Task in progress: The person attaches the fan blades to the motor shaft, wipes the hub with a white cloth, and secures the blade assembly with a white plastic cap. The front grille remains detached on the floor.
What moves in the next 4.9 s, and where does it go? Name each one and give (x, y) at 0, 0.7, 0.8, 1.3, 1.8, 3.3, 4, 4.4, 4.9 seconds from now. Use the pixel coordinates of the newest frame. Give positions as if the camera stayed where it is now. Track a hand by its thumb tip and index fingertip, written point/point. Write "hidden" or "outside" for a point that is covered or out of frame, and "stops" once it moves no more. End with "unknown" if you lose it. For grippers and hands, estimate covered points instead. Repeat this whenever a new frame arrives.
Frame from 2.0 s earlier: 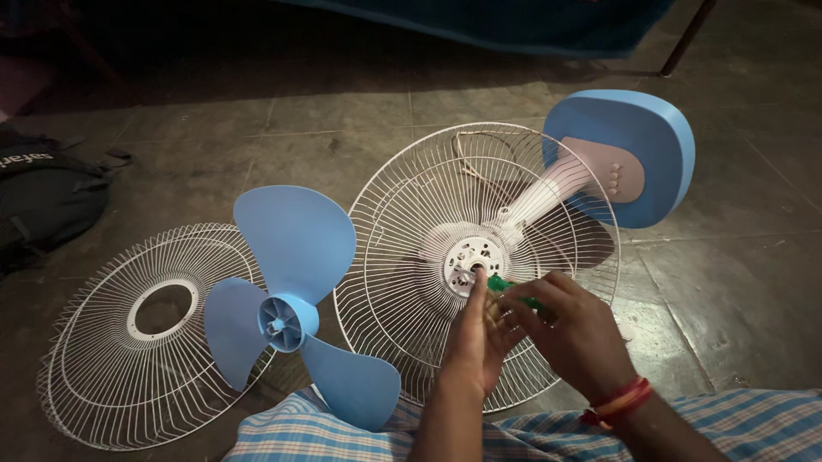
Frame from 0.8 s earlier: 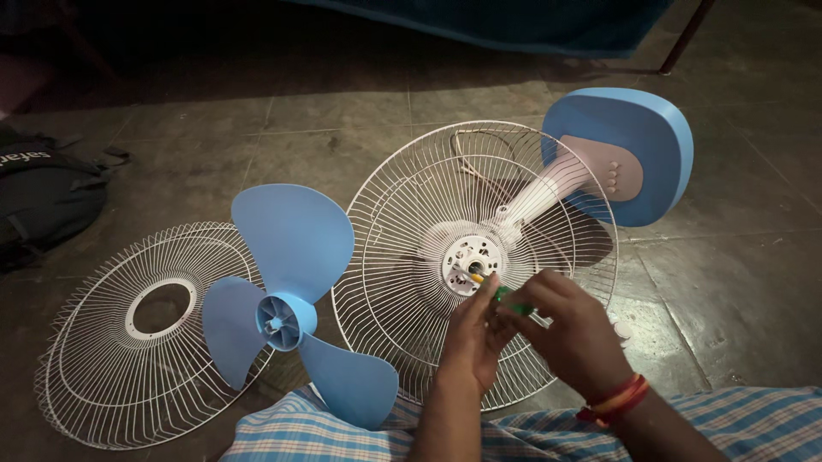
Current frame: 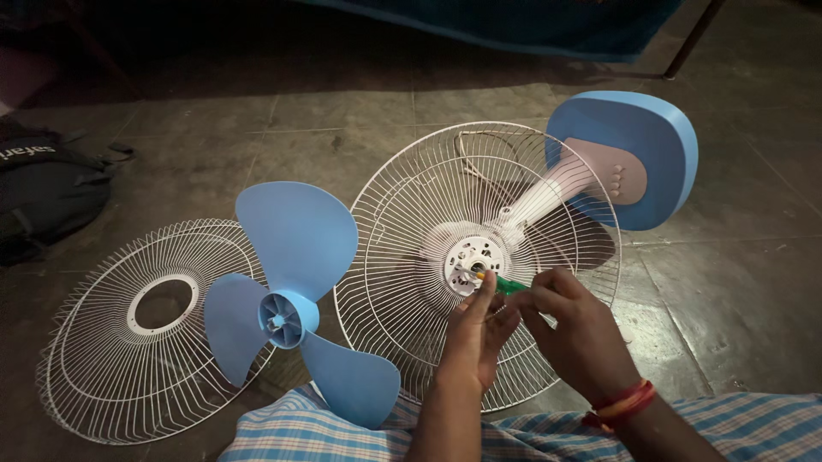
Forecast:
green-handled screwdriver: (501, 284) (489, 288) (488, 287) (492, 299) (493, 284) (489, 293) (498, 296) (500, 287) (494, 291)
left hand: (487, 278)/(496, 291) (492, 287)/(498, 274) (491, 288)/(496, 275) (489, 275)/(501, 280) (476, 271)/(497, 275) (488, 281)/(498, 284) (488, 278)/(501, 296) (489, 282)/(500, 277) (475, 275)/(499, 287)
right hand: (519, 314)/(516, 302) (517, 292)/(528, 315) (514, 300)/(527, 323) (501, 331)/(502, 301) (511, 304)/(521, 287) (512, 332)/(495, 316) (510, 331)/(512, 320) (507, 305)/(528, 304) (508, 327)/(505, 302)

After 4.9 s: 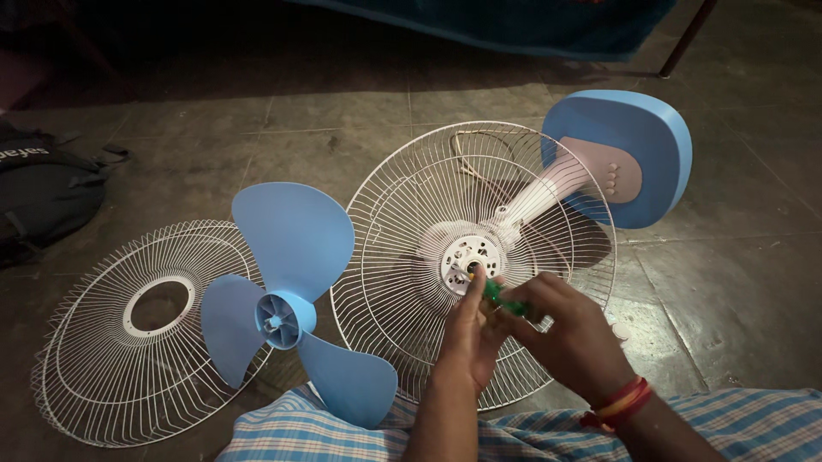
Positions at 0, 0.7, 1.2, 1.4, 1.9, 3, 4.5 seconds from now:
left hand: (474, 274)/(499, 286) (488, 282)/(498, 271) (492, 283)/(498, 292) (489, 281)/(497, 283) (475, 271)/(496, 276) (478, 272)/(501, 276) (488, 279)/(487, 270)
right hand: (507, 326)/(504, 301) (505, 302)/(523, 299) (513, 326)/(506, 311) (507, 307)/(525, 282) (512, 306)/(531, 293) (516, 294)/(539, 308) (512, 298)/(528, 318)

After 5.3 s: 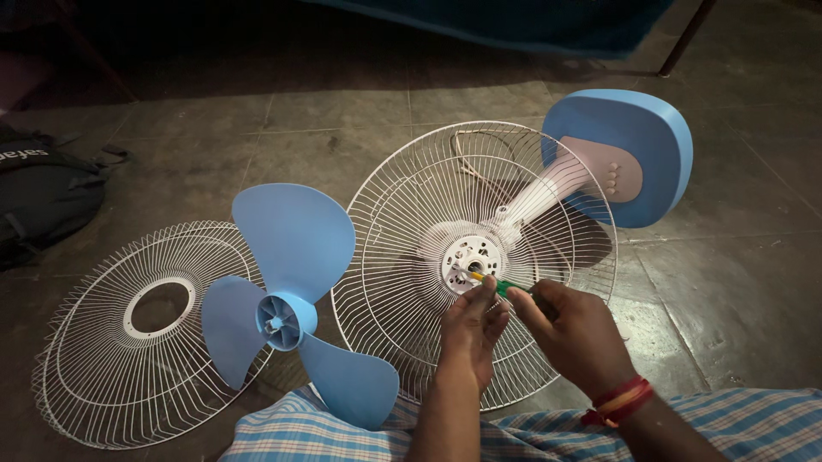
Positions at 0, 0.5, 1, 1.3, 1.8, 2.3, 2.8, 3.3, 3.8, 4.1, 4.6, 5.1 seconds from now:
green-handled screwdriver: (497, 285) (496, 284) (490, 301) (490, 294) (495, 283) (495, 286) (490, 279) (500, 286) (497, 284) (494, 295) (494, 292) (497, 288)
left hand: (489, 281)/(490, 286) (478, 277)/(493, 290) (488, 280)/(506, 286) (473, 272)/(505, 265) (490, 272)/(502, 288) (487, 274)/(500, 291) (487, 280)/(501, 284) (492, 276)/(500, 285) (487, 277)/(497, 268) (485, 278)/(502, 283) (492, 282)/(495, 269) (490, 274)/(497, 287)
right hand: (512, 297)/(532, 317) (507, 311)/(512, 286) (504, 308)/(541, 310) (510, 296)/(511, 328) (512, 304)/(526, 292) (511, 320)/(500, 302) (512, 295)/(528, 316) (521, 317)/(509, 292) (514, 304)/(532, 292) (507, 333)/(504, 319) (513, 297)/(526, 333) (523, 312)/(508, 289)

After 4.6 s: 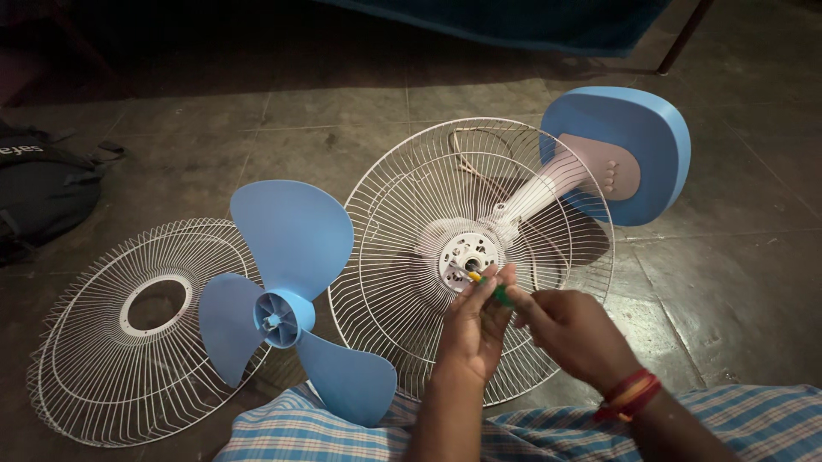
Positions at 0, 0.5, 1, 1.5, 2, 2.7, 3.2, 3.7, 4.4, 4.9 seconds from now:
green-handled screwdriver: (493, 289) (497, 285) (490, 283) (490, 286) (490, 281) (539, 321) (535, 297) (499, 281) (484, 273) (485, 276)
left hand: (491, 279)/(494, 266) (489, 271)/(496, 284) (490, 280)/(495, 265) (490, 273)/(495, 283) (473, 272)/(494, 273) (541, 320)/(538, 318) (461, 274)/(458, 264) (455, 266)/(454, 261) (449, 274)/(447, 264) (458, 276)/(448, 262)
right hand: (512, 294)/(525, 330) (522, 308)/(507, 286) (508, 296)/(528, 303) (511, 328)/(498, 317) (511, 311)/(525, 291) (525, 298)/(520, 308) (506, 281)/(507, 282) (478, 282)/(485, 282) (467, 272)/(481, 288) (468, 272)/(488, 287)

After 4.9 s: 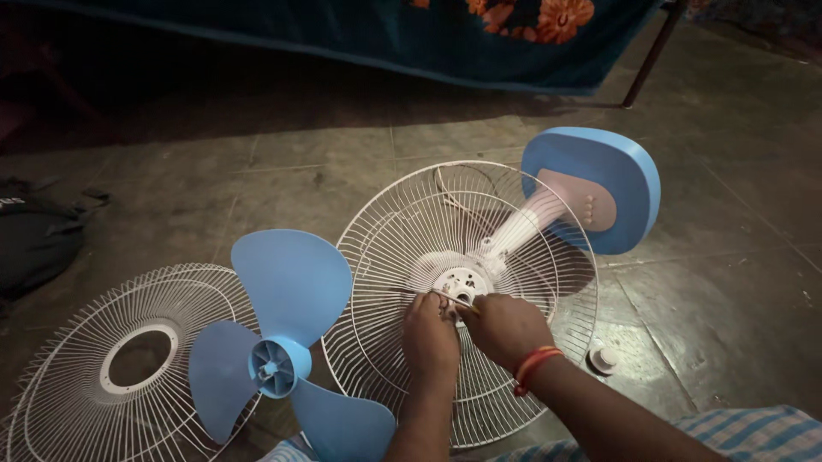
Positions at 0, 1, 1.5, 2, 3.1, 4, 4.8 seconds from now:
right hand: (461, 309)/(482, 322) (469, 312)/(477, 310) (469, 312)/(480, 306) (466, 304)/(482, 304) (470, 313)/(481, 312) (468, 303)/(471, 319) (468, 307)/(483, 314)

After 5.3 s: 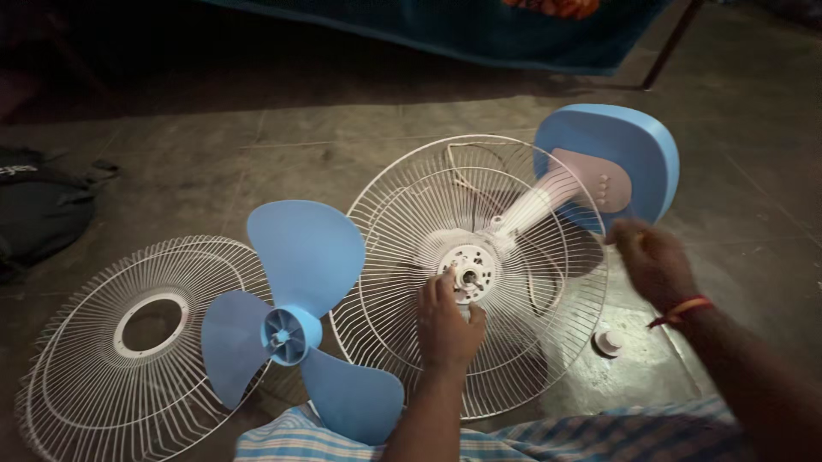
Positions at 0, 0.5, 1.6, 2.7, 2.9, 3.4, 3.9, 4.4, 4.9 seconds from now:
green-handled screwdriver: (642, 259) (630, 338) (622, 337) stops
blue three-blade fan propeller: (289, 334) (289, 334) (287, 334) (472, 295) (473, 293) (444, 267) (444, 267) (444, 267) hidden
left hand: (471, 307)/(449, 270) (465, 301)/(447, 271) (319, 330)/(261, 302) (490, 327)/(465, 269) (496, 324)/(470, 267) (594, 369)/(579, 291) (608, 446)/(573, 357) outside/(381, 410) outside/(236, 438)
right hand: (620, 232)/(614, 245) (632, 333)/(638, 331) (641, 233)/(669, 230) (506, 305)/(492, 317) (503, 308)/(491, 321) (766, 278)/(717, 281) (674, 315)/(657, 323) (700, 306)/(668, 326) (629, 324)/(598, 343)

